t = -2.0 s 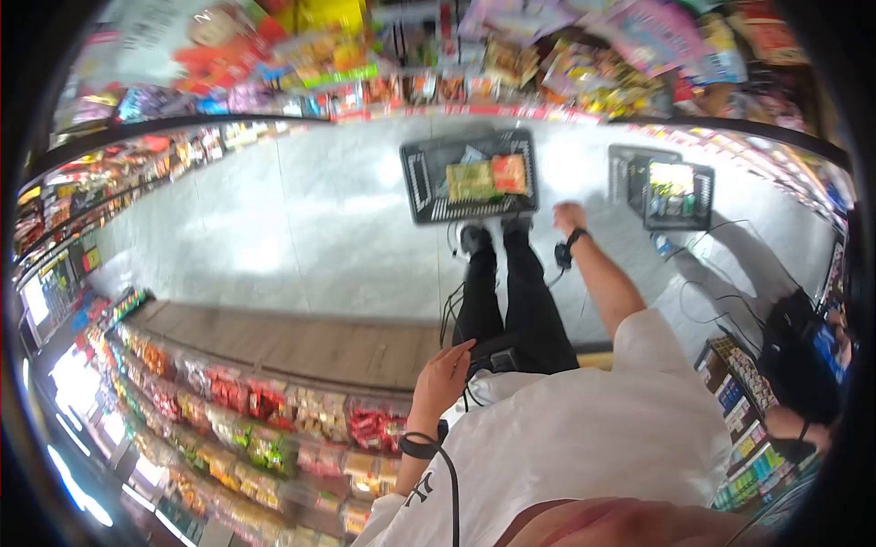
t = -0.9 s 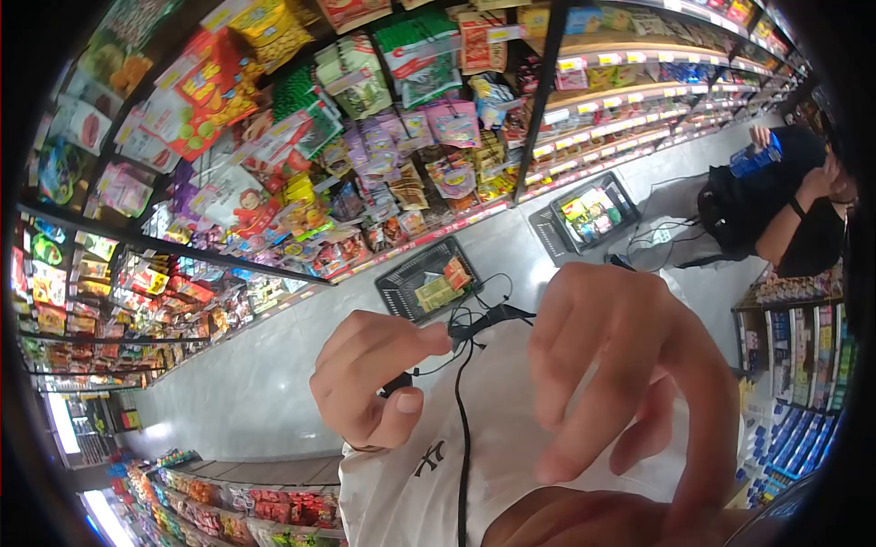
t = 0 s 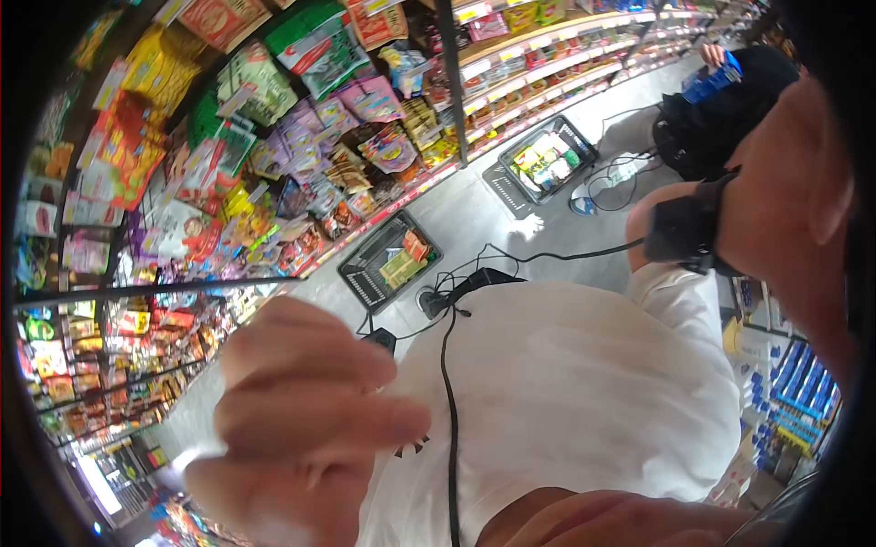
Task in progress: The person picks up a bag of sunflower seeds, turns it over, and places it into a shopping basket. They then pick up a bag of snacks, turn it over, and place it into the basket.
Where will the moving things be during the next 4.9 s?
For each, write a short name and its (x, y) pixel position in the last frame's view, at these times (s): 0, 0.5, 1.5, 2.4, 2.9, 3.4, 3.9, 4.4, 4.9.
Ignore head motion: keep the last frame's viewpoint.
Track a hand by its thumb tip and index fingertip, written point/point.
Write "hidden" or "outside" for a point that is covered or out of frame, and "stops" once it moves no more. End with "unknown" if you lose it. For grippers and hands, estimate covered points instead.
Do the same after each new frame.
left hand: outside/(325, 466) outside unknown

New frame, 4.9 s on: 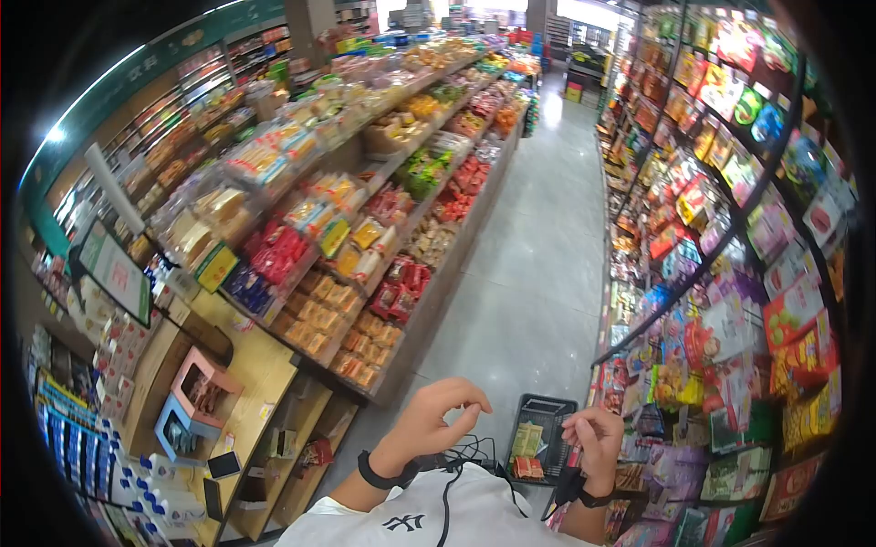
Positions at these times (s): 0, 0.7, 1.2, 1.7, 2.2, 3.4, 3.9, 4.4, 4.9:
red snack bag with yellow cartoon print: (802, 360) (802, 360) (802, 360) (802, 360) (802, 360) (802, 360) (804, 360) (797, 366) (716, 367)
left hand: (473, 407)/(486, 407) (333, 380)/(340, 379) (435, 311)/(440, 312) (527, 253)/(530, 256) (552, 198)/(555, 201) (688, 287)/(687, 293) (694, 263)/(694, 268) (701, 270)/(698, 277) (697, 293)/(697, 300)
right hand: (579, 418)/(568, 426) (438, 344)/(439, 356) (523, 282)/(520, 293) (592, 263)/(587, 270) (616, 214)/(613, 216) (708, 370)/(718, 376) (780, 337)/(792, 370) (778, 346)/(789, 366) (708, 355)/(714, 385)

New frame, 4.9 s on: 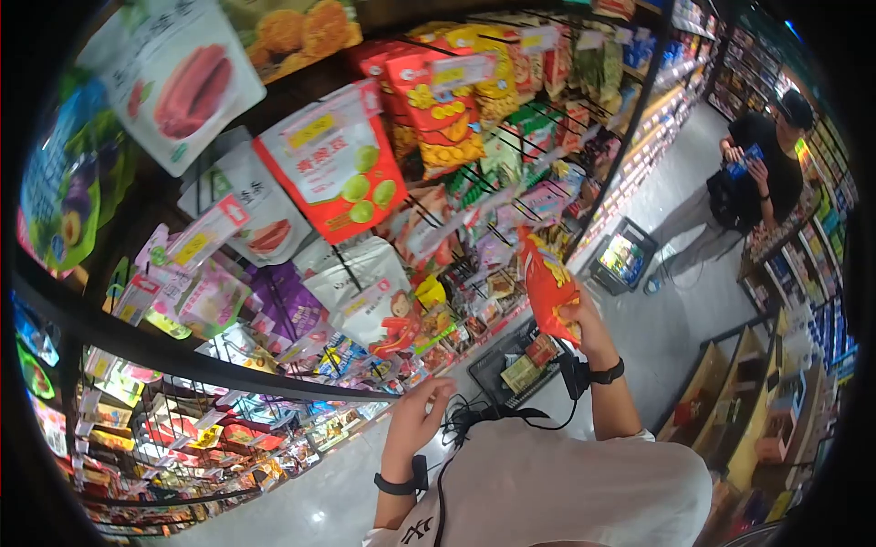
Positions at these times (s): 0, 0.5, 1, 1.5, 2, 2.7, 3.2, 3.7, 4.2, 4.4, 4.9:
red snack bag with yellow cartoon print: (550, 287) (609, 344) (664, 339) (670, 344) (672, 349) (671, 352) (665, 352) (652, 364) (652, 361) (652, 360) (640, 357)
left hand: (451, 393)/(452, 385) (609, 378)/(603, 364) (658, 392)/(646, 387) (662, 390)/(653, 384) (663, 394)/(656, 389) (666, 401)/(660, 392) (659, 406)/(650, 394) (653, 396)/(640, 389) (655, 393)/(642, 386) (656, 392)/(644, 385) (651, 389)/(636, 384)
right hand: (561, 312)/(554, 274) (625, 358)/(597, 370) (675, 371)/(660, 372) (681, 374)/(664, 374) (688, 373)/(671, 388) (696, 363)/(674, 393) (694, 369)/(667, 392) (677, 388)/(656, 402) (679, 385)/(659, 399) (681, 383)/(663, 398) (674, 376)/(657, 390)

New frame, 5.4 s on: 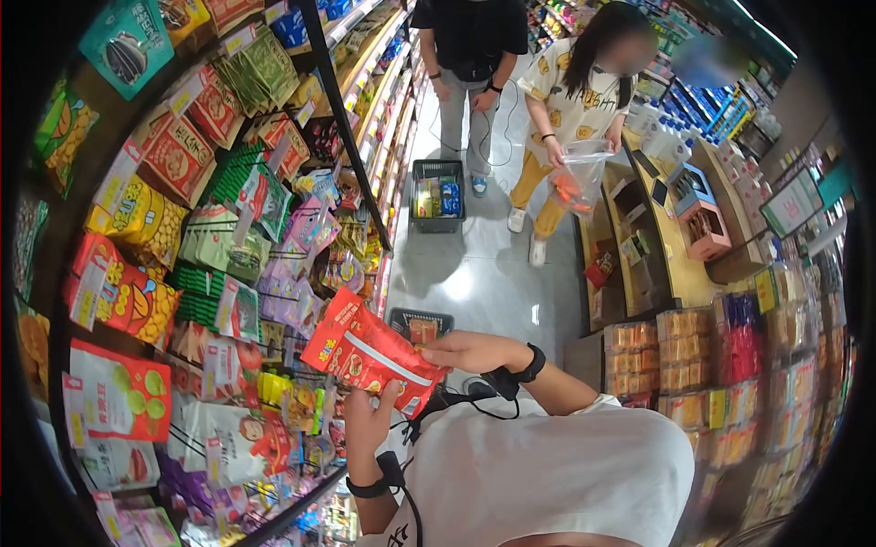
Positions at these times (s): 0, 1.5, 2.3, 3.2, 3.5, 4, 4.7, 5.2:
red snack bag with yellow cartoon print: (374, 356) (351, 367) (433, 309) (434, 334) stops
left hand: (393, 382)/(388, 378) (340, 384)/(311, 345) (374, 356)/(370, 350) (371, 385)/(373, 383) (356, 389)/(356, 381) (303, 395)/(302, 384) (202, 332)/(161, 336) (182, 327)/(159, 327)
right hand: (425, 355)/(424, 367) (336, 364)/(325, 347) (430, 312)/(433, 313) (454, 345)/(453, 338) (462, 328)/(461, 334) (453, 315)/(448, 316) (482, 341)/(474, 339) (497, 355)/(489, 352)

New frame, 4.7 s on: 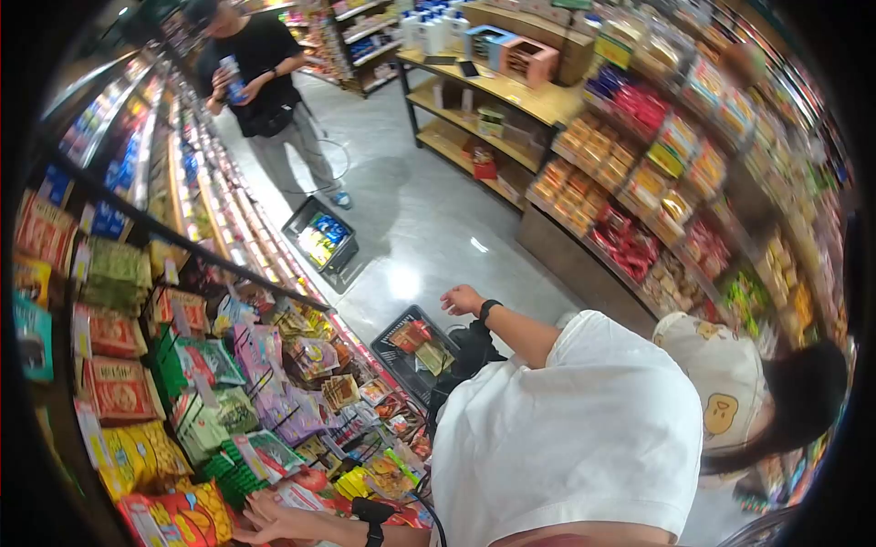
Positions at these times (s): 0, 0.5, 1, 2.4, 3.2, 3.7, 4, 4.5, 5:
red snack bag with yellow cartoon print: (182, 520) (182, 520) (182, 520) (192, 507) (180, 512) (179, 510) (175, 519) (189, 514) (210, 501)
left hand: (251, 491)/(233, 526) (232, 500)/(224, 520) (219, 518)/(221, 507) (189, 505)/(190, 516) (183, 507)/(173, 536) (174, 536)/outside outside outside (222, 537)/outside
right hand: (446, 294)/(440, 298) (467, 291)/(460, 296) (465, 301)/(459, 305) (370, 288)/(373, 295) (382, 313)/(386, 319) (397, 304)/(401, 311) (396, 305)/(401, 313) (404, 307)/(407, 313) (368, 316)/(374, 319)

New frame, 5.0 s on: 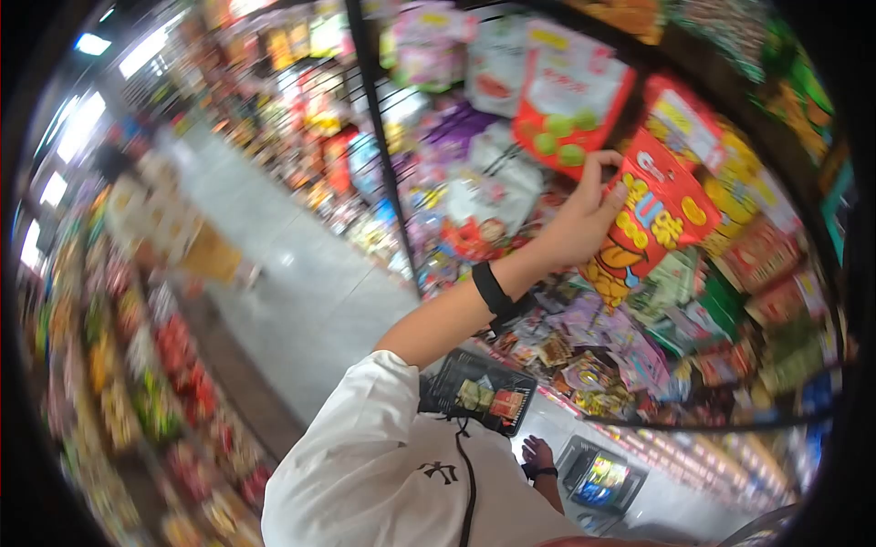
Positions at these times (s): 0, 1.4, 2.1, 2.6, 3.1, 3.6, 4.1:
red snack bag with yellow cartoon print: (646, 219) (336, 496) (382, 477) (427, 456) (407, 431) (415, 432) (434, 425)
left hand: (623, 188)/(622, 169) (332, 527)/(304, 484) (388, 492)/(348, 458) (439, 517)/(420, 467) (429, 490)/(400, 449) (426, 491)/(409, 460) (426, 481)/(422, 462)
right hand: (535, 438)/(530, 436) (356, 517)/(345, 482) (421, 513)/(408, 450) (470, 479)/(442, 439) (455, 465)/(448, 440) (461, 467)/(450, 452) (473, 469)/(460, 464)

